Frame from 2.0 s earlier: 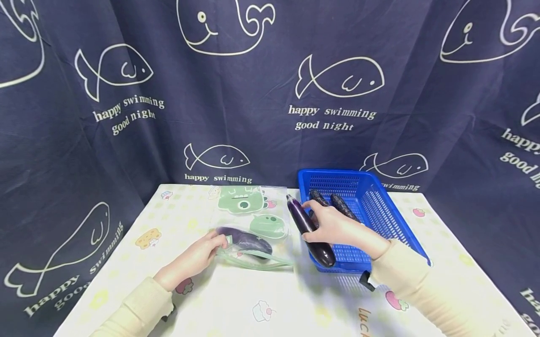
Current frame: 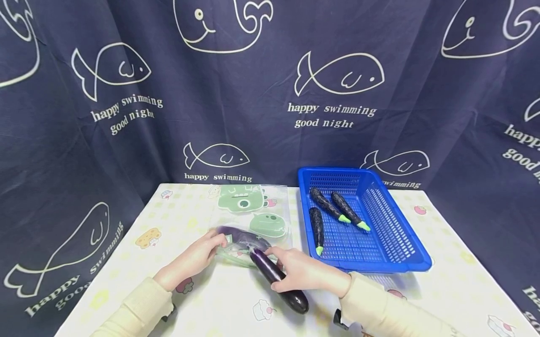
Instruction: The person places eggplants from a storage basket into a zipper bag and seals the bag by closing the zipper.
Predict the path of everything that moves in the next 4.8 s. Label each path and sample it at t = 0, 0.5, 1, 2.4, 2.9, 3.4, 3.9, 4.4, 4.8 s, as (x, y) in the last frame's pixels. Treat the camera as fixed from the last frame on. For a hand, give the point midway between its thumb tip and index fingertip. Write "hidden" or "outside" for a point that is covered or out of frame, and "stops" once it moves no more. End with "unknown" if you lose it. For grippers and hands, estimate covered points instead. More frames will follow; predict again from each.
glossy purple eggplant: (278, 279) (275, 287) (272, 287) (267, 279) (266, 280) (266, 280) (265, 280) (264, 279) (261, 274)
right hand: (273, 272) (271, 281) (269, 282) (268, 277) (268, 279) (270, 290) (273, 304) (276, 301) (273, 297)

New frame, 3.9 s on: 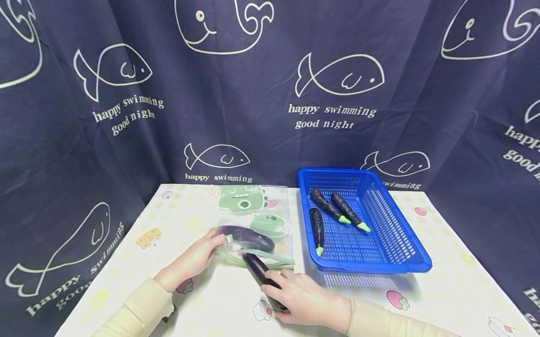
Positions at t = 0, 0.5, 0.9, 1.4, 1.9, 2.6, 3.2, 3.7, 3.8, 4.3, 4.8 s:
glossy purple eggplant: (265, 280) (264, 279) (261, 274) (256, 267) (250, 258) (245, 250) (243, 244) stops
right hand: (273, 304) (276, 302) (273, 297) (269, 288) (263, 277) (259, 267) (258, 261) (261, 261) (261, 264) (264, 276) (263, 273)

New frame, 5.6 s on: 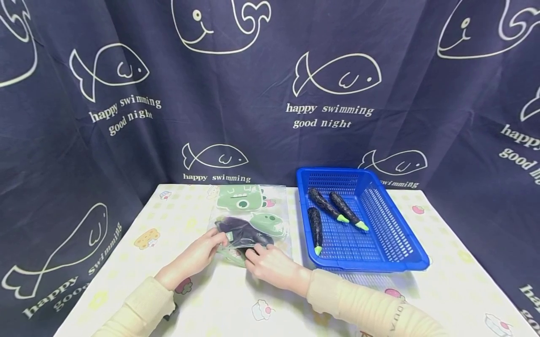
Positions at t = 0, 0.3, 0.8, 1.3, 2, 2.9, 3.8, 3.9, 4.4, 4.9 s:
right hand: (259, 263) (256, 259) (254, 256) (257, 265) (271, 255) (297, 223) (311, 208) stops

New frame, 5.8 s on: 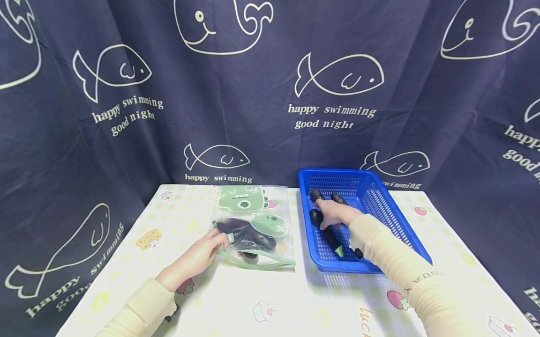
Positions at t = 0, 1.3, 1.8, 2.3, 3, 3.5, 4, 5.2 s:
dark eggplant with green stem: (327, 233) (327, 232) (329, 227) (333, 223) (335, 222) (331, 220) (327, 219) (317, 225)
right hand: (323, 217) (326, 222) (328, 217) (331, 214) (332, 211) (327, 210) (326, 209) (313, 213)

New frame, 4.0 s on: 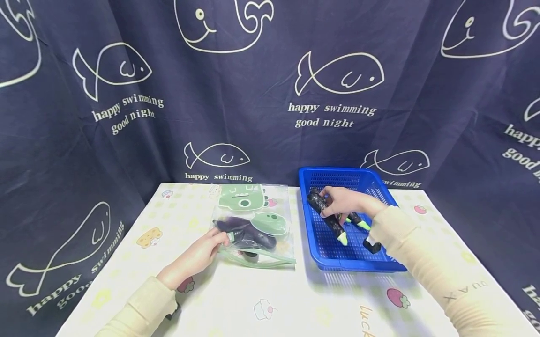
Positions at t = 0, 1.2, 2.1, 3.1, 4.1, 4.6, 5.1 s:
dark eggplant with green stem: (327, 217) (317, 223) (309, 233) (299, 242) (281, 255) (274, 261) (270, 265)
right hand: (326, 207) (313, 212) (305, 221) (294, 231) (275, 245) (268, 251) (263, 257)

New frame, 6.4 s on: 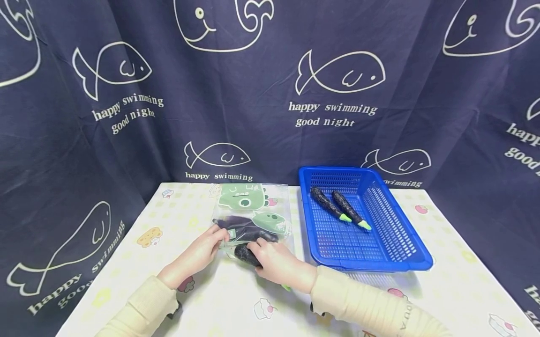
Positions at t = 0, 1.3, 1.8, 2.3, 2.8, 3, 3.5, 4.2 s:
dark eggplant with green stem: (262, 265) (262, 263) (262, 263) (263, 260) (263, 260) (262, 259) (257, 255) (250, 249)
right hand: (258, 260) (262, 255) (259, 262) (268, 269) (272, 270) (271, 268) (266, 263) (258, 258)

